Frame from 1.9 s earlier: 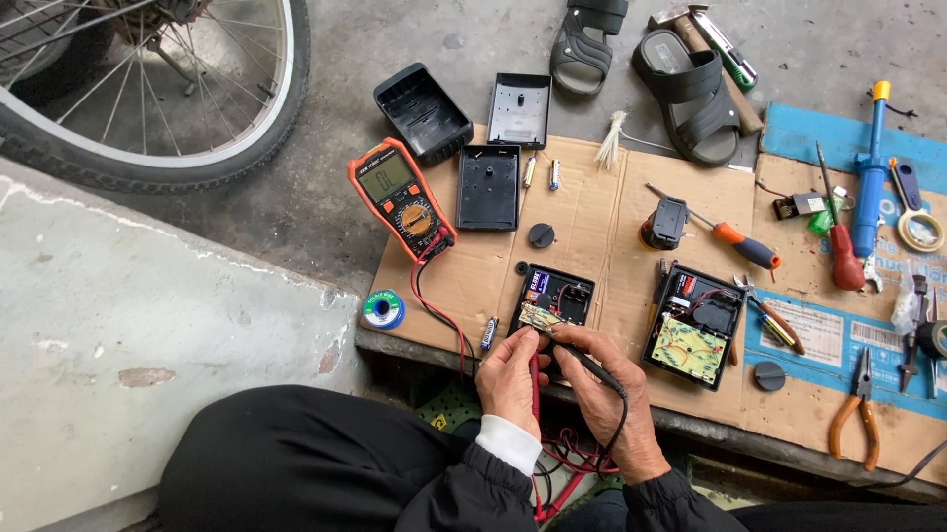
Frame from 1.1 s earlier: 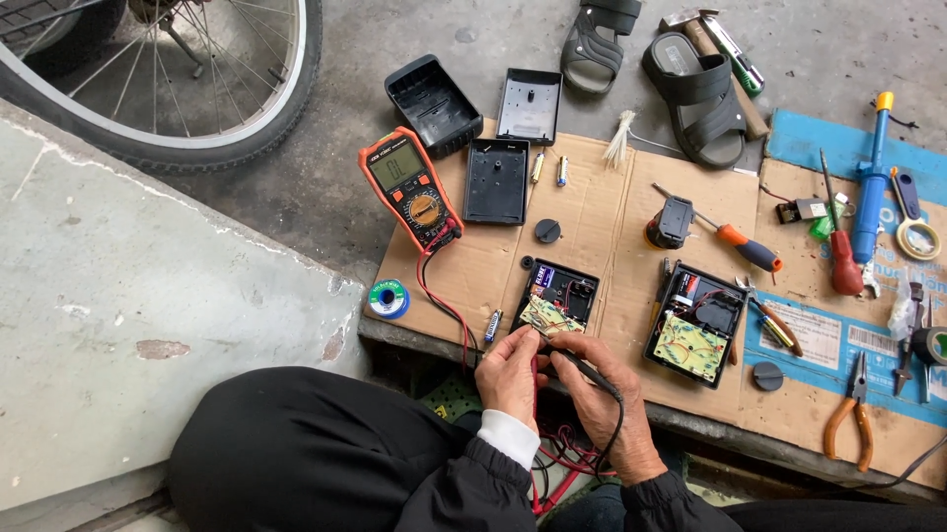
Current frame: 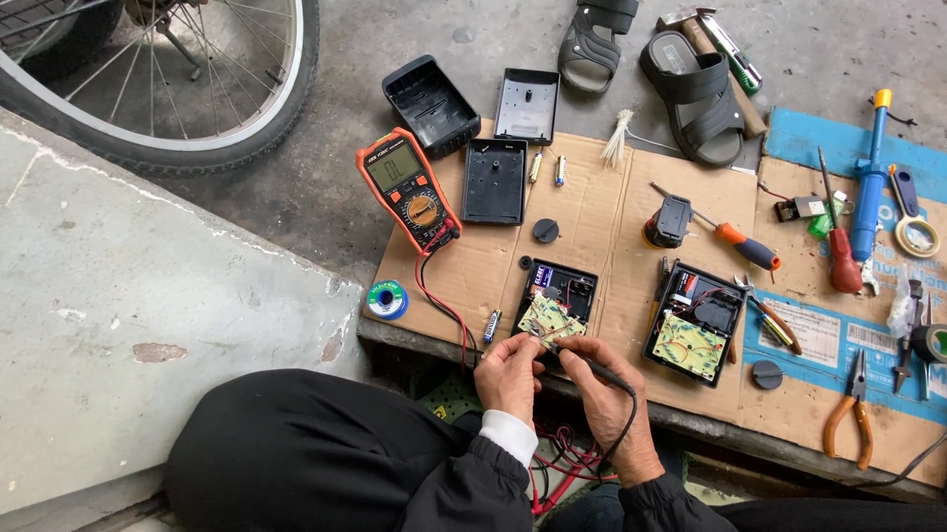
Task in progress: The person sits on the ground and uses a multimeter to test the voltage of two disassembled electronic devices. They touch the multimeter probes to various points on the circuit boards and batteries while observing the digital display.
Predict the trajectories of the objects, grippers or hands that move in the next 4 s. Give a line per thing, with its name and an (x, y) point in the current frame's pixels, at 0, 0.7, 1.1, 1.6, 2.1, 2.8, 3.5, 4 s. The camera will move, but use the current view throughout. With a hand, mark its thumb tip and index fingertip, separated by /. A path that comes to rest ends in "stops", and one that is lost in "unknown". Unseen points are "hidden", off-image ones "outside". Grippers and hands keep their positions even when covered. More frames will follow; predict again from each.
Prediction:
black multimeter probe: (586, 362) (591, 354) (594, 353) (597, 351) stops

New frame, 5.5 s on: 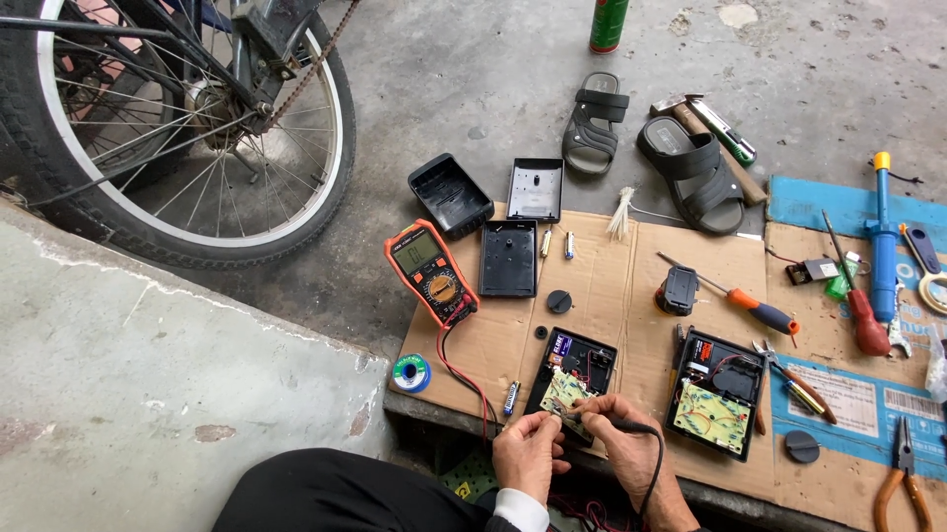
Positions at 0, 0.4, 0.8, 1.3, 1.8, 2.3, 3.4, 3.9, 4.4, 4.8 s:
black multimeter probe: (618, 424) (617, 419) (749, 490) (762, 477) (761, 479) (761, 479) (761, 483) (758, 483) stops
left hand: (557, 419)/(557, 416) (553, 417)/(554, 415) (563, 434)/(566, 447) (685, 444)/(687, 433) (692, 445)/(692, 443) stops
right hand: (586, 416)/(580, 416) (583, 413)/(576, 414) (717, 453)/(710, 444) (735, 451)/(732, 446) (735, 456)/(731, 450) (735, 457)/(730, 455) (734, 463)/(730, 461) (731, 462)/(729, 458) (730, 463)/(729, 459) (725, 467)/(722, 462)

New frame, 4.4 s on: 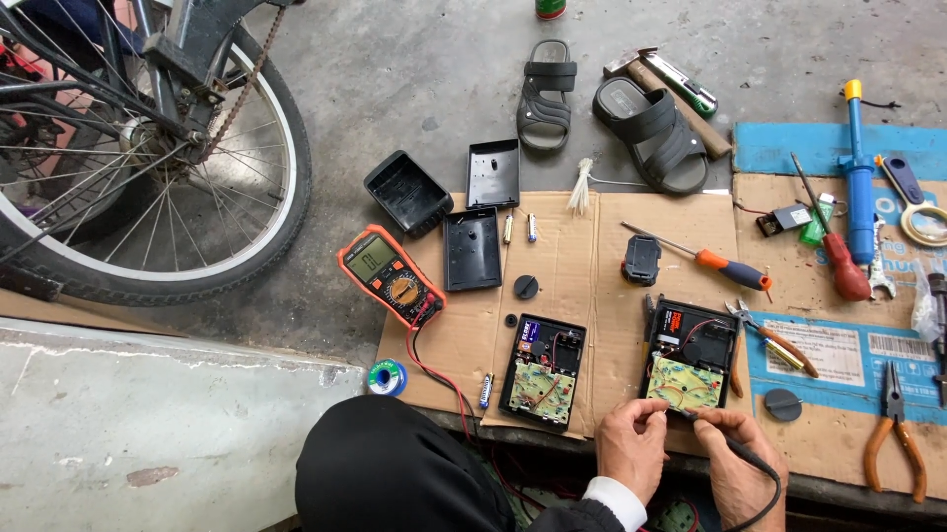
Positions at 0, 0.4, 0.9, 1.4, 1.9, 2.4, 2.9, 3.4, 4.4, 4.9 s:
red multimeter probe: hidden hidden hidden hidden hidden hidden hidden hidden (612, 454) outside
black multimeter probe: (728, 439) (725, 444) (731, 440) (742, 445) (736, 442) (734, 442) (732, 441) (731, 440) (767, 460) (776, 459)
left hand: (657, 414)/(668, 406) (659, 414)/(667, 408) (662, 415)/(666, 410) (664, 415)/(660, 408) (664, 414)/(660, 407) (662, 413)/(657, 406) (663, 413)/(656, 407) (666, 417)/(656, 407) (589, 417)/(581, 403) unknown
right hand: (701, 422)/(700, 419) (697, 427)/(694, 423) (700, 420)/(701, 420) (711, 421)/(707, 417) (707, 419)/(704, 418) (707, 421)/(704, 418) (706, 421)/(703, 419) (704, 419)/(705, 416) (727, 430)/(727, 424) unknown

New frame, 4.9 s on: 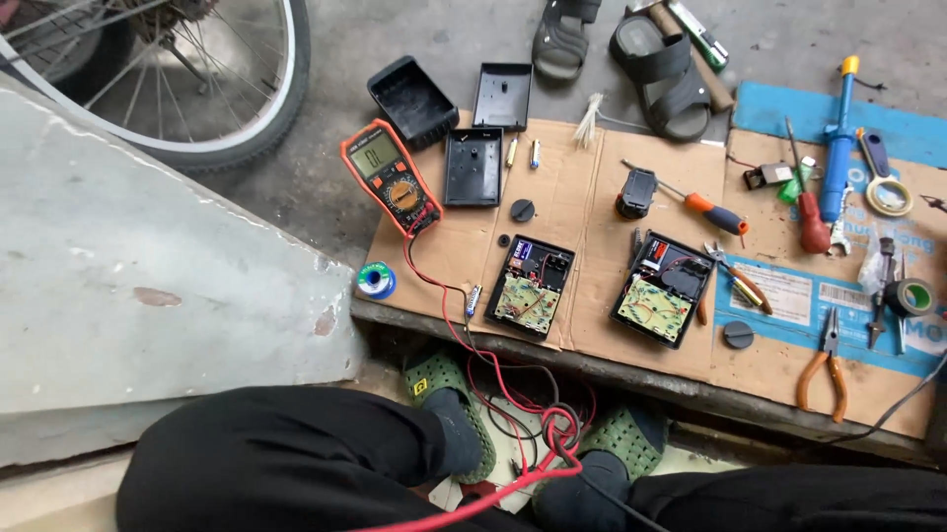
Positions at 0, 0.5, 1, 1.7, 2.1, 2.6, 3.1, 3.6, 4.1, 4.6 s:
red multimeter probe: (460, 365) outside (589, 333) (610, 330) (612, 331) (620, 325) (617, 326) (615, 324) (618, 317) (616, 314)
black multimeter probe: (728, 358) (735, 359) (743, 360) (696, 343) (698, 344) (699, 344) (700, 345) (699, 345) (693, 343) (690, 339)

